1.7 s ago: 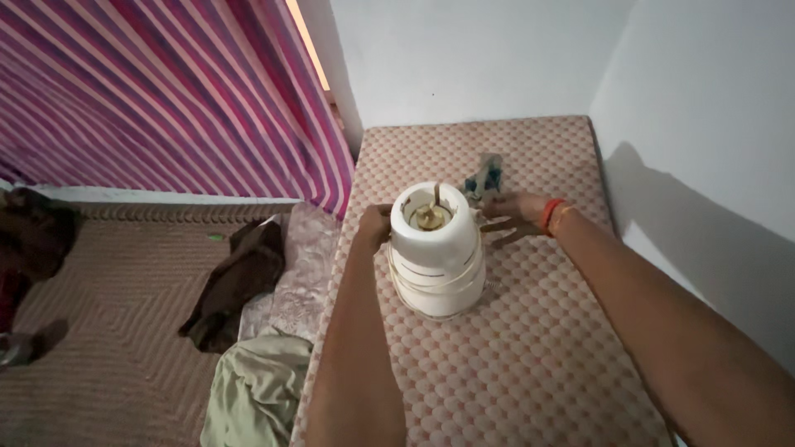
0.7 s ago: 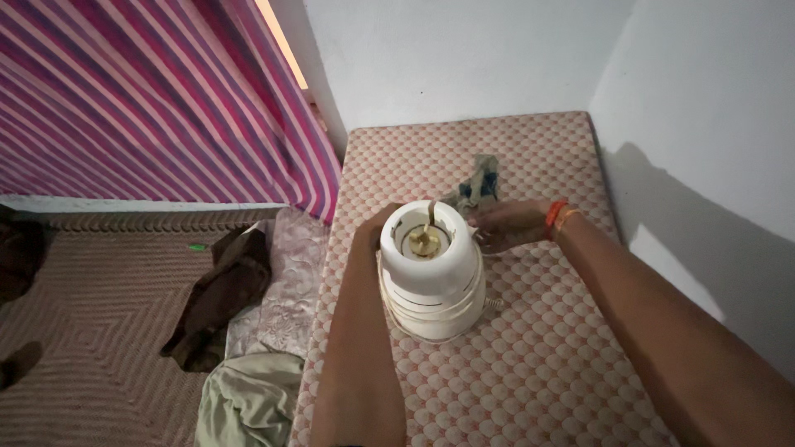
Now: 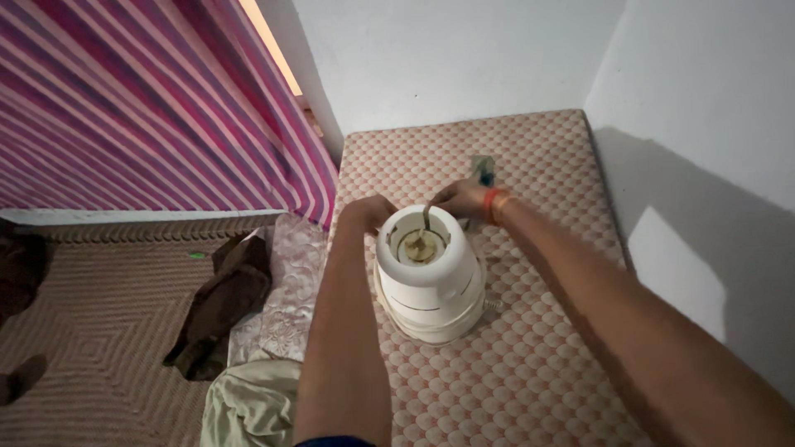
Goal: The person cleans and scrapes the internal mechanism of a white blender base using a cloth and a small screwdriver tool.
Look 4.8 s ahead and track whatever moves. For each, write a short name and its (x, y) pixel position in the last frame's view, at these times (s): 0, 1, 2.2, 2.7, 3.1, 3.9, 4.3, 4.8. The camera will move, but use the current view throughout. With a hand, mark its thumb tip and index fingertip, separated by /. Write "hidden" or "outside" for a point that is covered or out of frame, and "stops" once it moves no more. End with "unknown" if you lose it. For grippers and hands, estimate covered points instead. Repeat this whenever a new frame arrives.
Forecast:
grey-green and blue cleaning cloth: (482, 174) (482, 174) (482, 174) (482, 174) (474, 184) (467, 200) (449, 203) (410, 209)
left hand: (397, 228)/(401, 221) (401, 226)/(404, 225) (406, 219)/(408, 210) (409, 223)/(412, 214) (405, 229)/(408, 223) (373, 168)/(399, 182) (403, 141)/(410, 169) (382, 186)/(400, 191)
right hand: (431, 210)/(430, 209) (439, 224)/(429, 215) (437, 217)/(432, 209) (429, 210)/(426, 207) (454, 214)/(459, 208) (486, 172)/(480, 183) (417, 195)/(423, 168) (412, 230)/(402, 210)

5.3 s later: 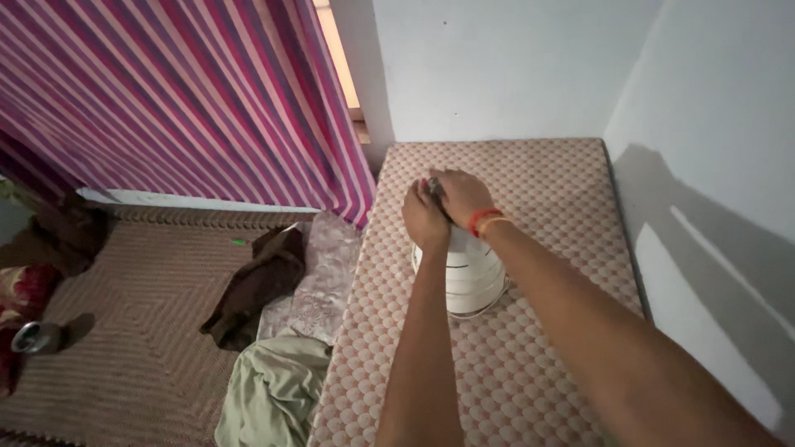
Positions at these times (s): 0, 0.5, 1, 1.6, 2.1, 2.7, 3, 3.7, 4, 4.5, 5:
grey-green and blue cleaning cloth: (435, 189) (439, 203) (438, 201) (486, 183) (455, 196) (411, 227) (445, 193) (497, 200) (505, 256) (451, 184) hidden
left hand: (423, 180)/(427, 181) (415, 185)/(426, 190) (422, 180)/(430, 192) (444, 180)/(431, 188) (426, 180)/(427, 194) (398, 143)/(422, 172) (419, 152)/(426, 178) (482, 180)/(448, 193) (483, 183)/(448, 194) (417, 165)/(432, 198) (416, 174)/(393, 160)
right hand: (439, 187)/(431, 171) (440, 202)/(432, 195) (449, 190)/(454, 197) (502, 188)/(495, 183) (435, 170)/(439, 179) (432, 243)/(431, 235) (436, 199)/(434, 184) (502, 207)/(503, 217) (498, 269)/(520, 273) (450, 179)/(460, 175) (419, 201)/(422, 192)

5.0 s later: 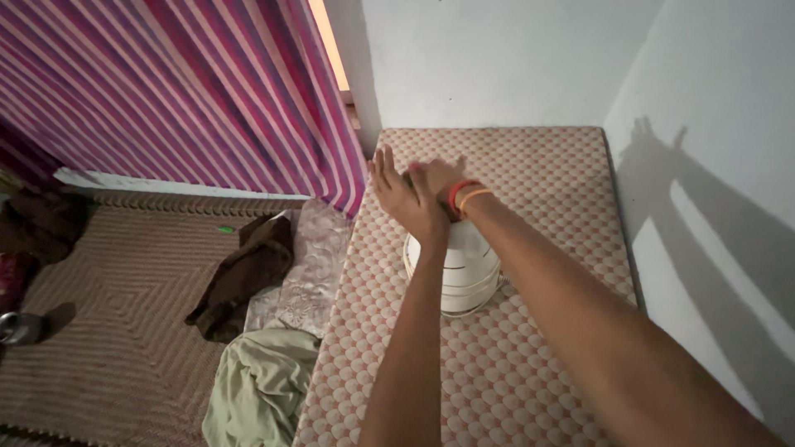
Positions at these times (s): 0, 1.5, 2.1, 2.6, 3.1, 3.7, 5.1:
grey-green and blue cleaning cloth: hidden (433, 194) (449, 183) (423, 195) (436, 199) (401, 197) (432, 180)
left hand: (410, 166)/(385, 149) (396, 168)/(392, 154) (454, 181)/(449, 177) (403, 183)/(407, 181) (424, 162)/(439, 176) (403, 185)/(415, 188) (404, 152)/(385, 163)
right hand: (413, 193)/(416, 183) (421, 201)/(423, 188) (464, 147)/(467, 156) (441, 162)/(445, 158) (435, 164)/(445, 155) (437, 155)/(450, 145) (428, 202)/(423, 170)

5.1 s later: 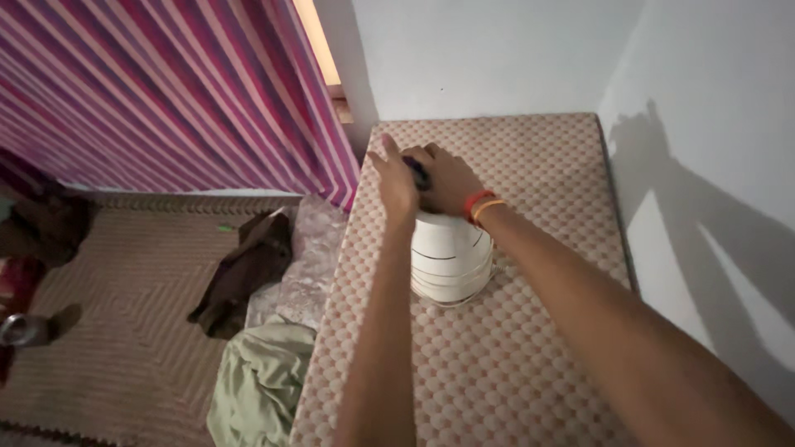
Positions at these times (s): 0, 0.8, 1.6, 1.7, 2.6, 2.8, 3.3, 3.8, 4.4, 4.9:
grey-green and blue cleaning cloth: (416, 173) (418, 182) (397, 175) (402, 187) (416, 196) (387, 207) (419, 195) (419, 163) (399, 218) (388, 207)
left hand: (388, 144)/(371, 156) (390, 162)/(405, 181) (386, 171)/(381, 165) (382, 174)/(367, 169) (349, 171)/(382, 165) (376, 118)/(399, 146) (395, 117)/(406, 159) (385, 128)/(392, 155) (442, 148)/(420, 166) (383, 125)/(405, 164)
right hand: (412, 194)/(407, 163) (422, 202)/(409, 176) (400, 178)/(390, 171) (402, 185)/(389, 175) (397, 186)/(405, 178) (388, 219)/(390, 210) (413, 187)/(416, 176) (406, 184)/(416, 178) (394, 235)/(390, 223) (392, 217)/(392, 211)

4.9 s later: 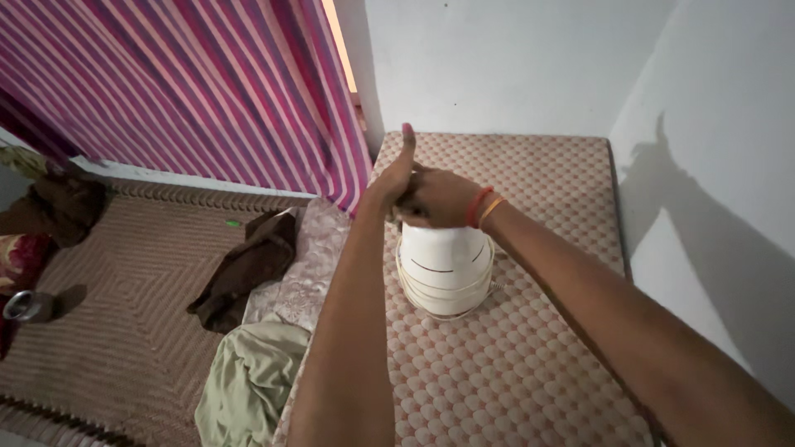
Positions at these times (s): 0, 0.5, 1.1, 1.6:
grey-green and blue cleaning cloth: (402, 210) (433, 190) (447, 185) (460, 183)
left hand: (404, 131)/(423, 171) (404, 148)/(422, 169) (426, 164)/(425, 176) (400, 185)/(426, 185)
right hand: (406, 220)/(406, 215) (425, 179)/(425, 170) (435, 183)/(461, 173) (474, 174)/(470, 173)

